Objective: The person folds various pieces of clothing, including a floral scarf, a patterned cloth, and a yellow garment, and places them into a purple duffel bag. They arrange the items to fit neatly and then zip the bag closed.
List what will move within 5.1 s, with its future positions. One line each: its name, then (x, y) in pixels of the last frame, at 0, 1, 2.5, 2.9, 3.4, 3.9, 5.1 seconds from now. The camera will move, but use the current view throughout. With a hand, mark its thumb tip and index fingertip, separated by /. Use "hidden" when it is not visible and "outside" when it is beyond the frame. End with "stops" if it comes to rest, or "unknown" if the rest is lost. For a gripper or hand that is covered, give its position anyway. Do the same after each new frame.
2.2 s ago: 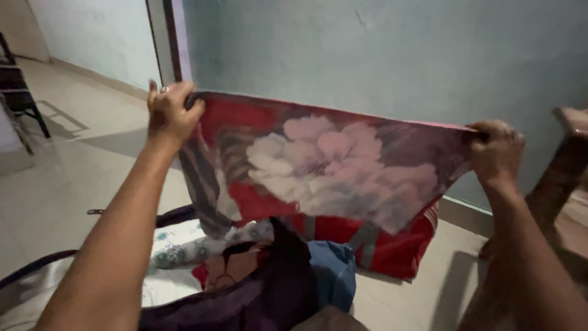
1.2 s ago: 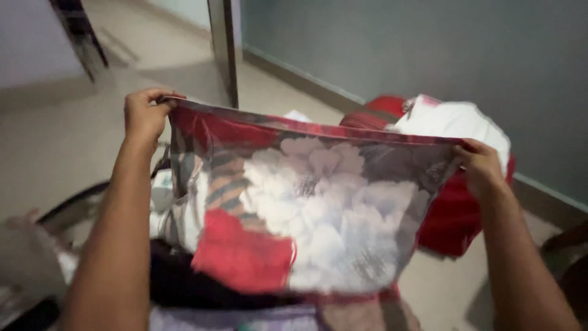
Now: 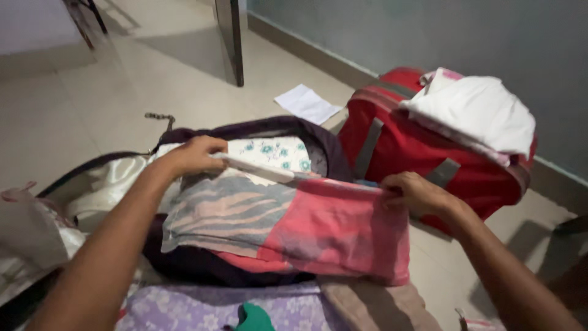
red and grey floral cloth: (289, 221) (351, 165) (399, 279) (387, 286) (386, 288) (387, 302) (389, 267)
beige garment: (377, 308) (377, 308) (377, 308) (377, 308) (377, 308) (377, 308) (413, 189)
left hand: (223, 168)/(221, 164) (362, 58)/(376, 91) (365, 263)/(364, 245) (397, 305)/(399, 277) (395, 287)/(401, 278) (358, 271)/(366, 259) (327, 237)/(340, 225)
right hand: (387, 204)/(385, 193) (384, 95)/(377, 83) (394, 315)/(391, 308) outside (394, 322)/(404, 314) (423, 330)/(441, 316) (453, 268)/(446, 246)

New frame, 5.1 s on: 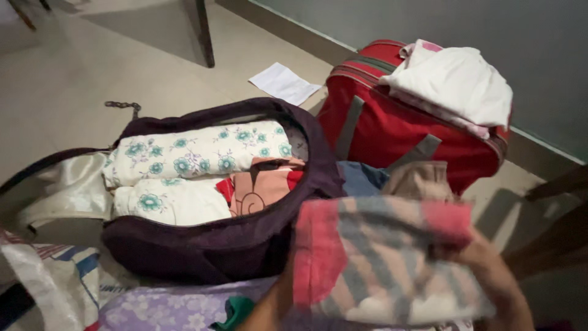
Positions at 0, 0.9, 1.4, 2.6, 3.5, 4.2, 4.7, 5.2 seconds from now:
red and grey floral cloth: (381, 257) (285, 194) (276, 161) hidden hidden (289, 161) stops
beige garment: (418, 184) (301, 164) (297, 139) (304, 137) (297, 143) stops
purple duffel bag: (221, 188) (221, 188) (228, 193) (234, 193) (225, 192) (227, 188) (231, 190) (339, 219)
left hand: (318, 231)/(330, 217) (301, 201)/(292, 178) (287, 138)/(283, 143) (317, 158)/(311, 150) (308, 178)/(316, 160) (304, 218)/(289, 200) (310, 214)/(308, 186) (378, 241)/(377, 198)
right hand: (445, 254)/(436, 232) (311, 208)/(312, 182) (331, 151)/(337, 144) (331, 148)/(335, 140) (317, 173)/(322, 152) (335, 247)/(342, 223) (324, 250)/(346, 216) (384, 272)/(395, 258)

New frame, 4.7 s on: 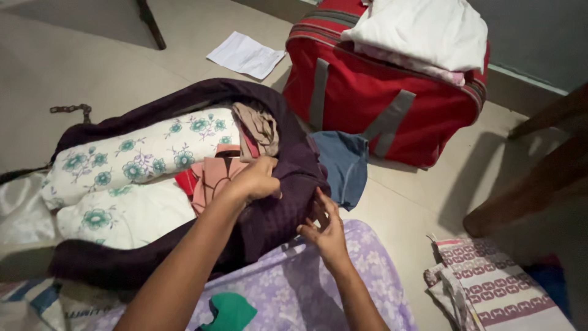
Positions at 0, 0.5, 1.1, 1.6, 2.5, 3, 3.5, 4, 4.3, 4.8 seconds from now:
bright blue cloth: (548, 280) (548, 280) (548, 280) (504, 310) (469, 224) (264, 165) (264, 183) hidden hidden hidden
white cloth with maroon pattern and stripes: (487, 290) (487, 290) (489, 294) (464, 262) (457, 261) stops
purple duffel bag: (188, 184) (312, 194) (312, 194) (312, 194) (312, 194) (312, 194) (191, 188) (194, 179) (188, 187) (189, 183)
left hand: (279, 195)/(274, 164) (353, 212)/(345, 166) (425, 294)/(429, 275) (418, 269)/(413, 261) (421, 239)/(406, 204) (235, 172)/(216, 146) (264, 170)/(258, 169) (292, 190)/(280, 186) (283, 179)/(286, 185) (290, 179)/(292, 175)
right hand: (299, 231)/(318, 190) (365, 242)/(375, 225) outside (435, 295)/(452, 284) (498, 248)/(514, 231) (279, 159)/(268, 126) (287, 169)/(281, 165) (276, 173)/(272, 167) (281, 165)/(275, 160) (297, 161)/(301, 146)

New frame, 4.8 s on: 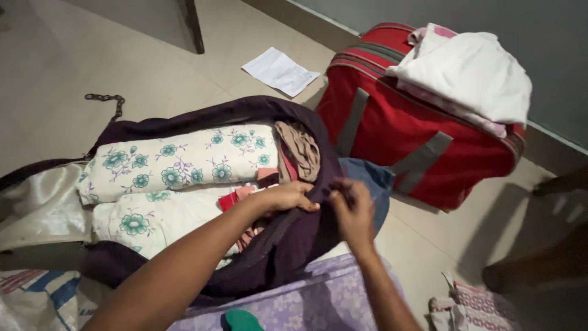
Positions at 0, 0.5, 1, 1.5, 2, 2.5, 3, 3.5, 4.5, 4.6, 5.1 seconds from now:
white cloth with maroon pattern and stripes: (478, 311) (478, 311) (478, 311) (478, 311) outside outside (351, 204) (189, 165) (189, 166) (190, 166) (183, 166)
left hand: (319, 210)/(320, 204) (283, 253)/(289, 226) (298, 270)/(306, 245) outside outside (406, 299)/(441, 329) (190, 192)/(234, 172) (130, 191)/(121, 169) (186, 173)/(161, 139) (187, 174)/(163, 139) (181, 168)/(159, 137)
right hand: (331, 195)/(337, 180) (333, 247)/(340, 222) (353, 282)/(361, 253) outside outside outside/(565, 325) (445, 209)/(429, 183) (257, 164)/(257, 139) (183, 179)/(174, 145) (184, 181)/(173, 145) (209, 177)/(193, 146)

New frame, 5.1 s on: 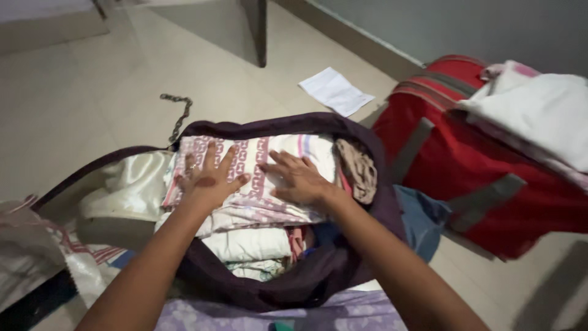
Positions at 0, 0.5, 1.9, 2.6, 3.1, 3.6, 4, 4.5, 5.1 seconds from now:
red and grey floral cloth: (344, 179) (344, 179) (344, 179) (344, 179) (344, 177) (354, 170) (354, 171) (322, 152) (382, 193)
red and grey floral cloth: hidden hidden outside (399, 316) stops
beige garment: (358, 170) (358, 170) (358, 170) (358, 170) (360, 158) (361, 158) (360, 154) (358, 187) (358, 187)
white cloth with maroon pattern and stripes: (253, 179) (238, 176) stops
left hand: (248, 180)/(232, 149) outside outside/(369, 310) (376, 283)/(387, 272) (333, 164)/(331, 161) (360, 192)/(349, 164) (342, 169)/(345, 159) (285, 140)/(287, 130) (312, 194)/(328, 182)
right hand: (273, 193)/(262, 161) outside/(462, 328) outside (418, 323)/(421, 269) (369, 171)/(374, 160) (367, 177)/(371, 163) (366, 180)/(369, 153) (352, 191)/(353, 183) (429, 226)/(416, 223)

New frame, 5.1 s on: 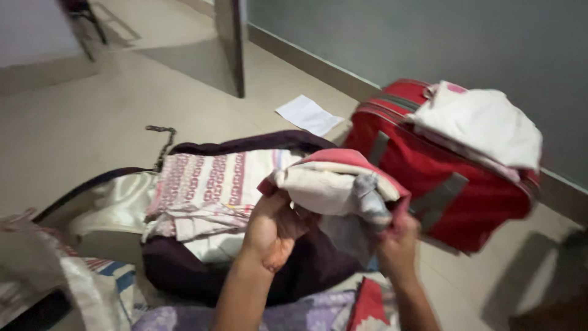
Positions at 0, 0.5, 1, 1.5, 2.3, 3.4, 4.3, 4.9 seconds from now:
red and grey floral cloth: (338, 188) outside (369, 330) (366, 317) (408, 282) outside outside (374, 279)
red and grey floral cloth: (369, 305) (369, 305) (369, 305) (369, 305) (369, 305) (369, 305) (388, 302) (383, 201)
left hand: (280, 190)/(292, 180) (317, 311)/(314, 305) (323, 293)/(323, 289) (351, 267)/(355, 250) (423, 250)/(423, 234) outside/(366, 297) outside/(358, 288) (349, 220)/(339, 208)
right hand: (379, 214)/(371, 213) outside (397, 327)/(389, 315) (406, 297)/(398, 281) (473, 292)/(477, 234) outside/(410, 299) outside/(414, 308) (405, 259)/(404, 241)

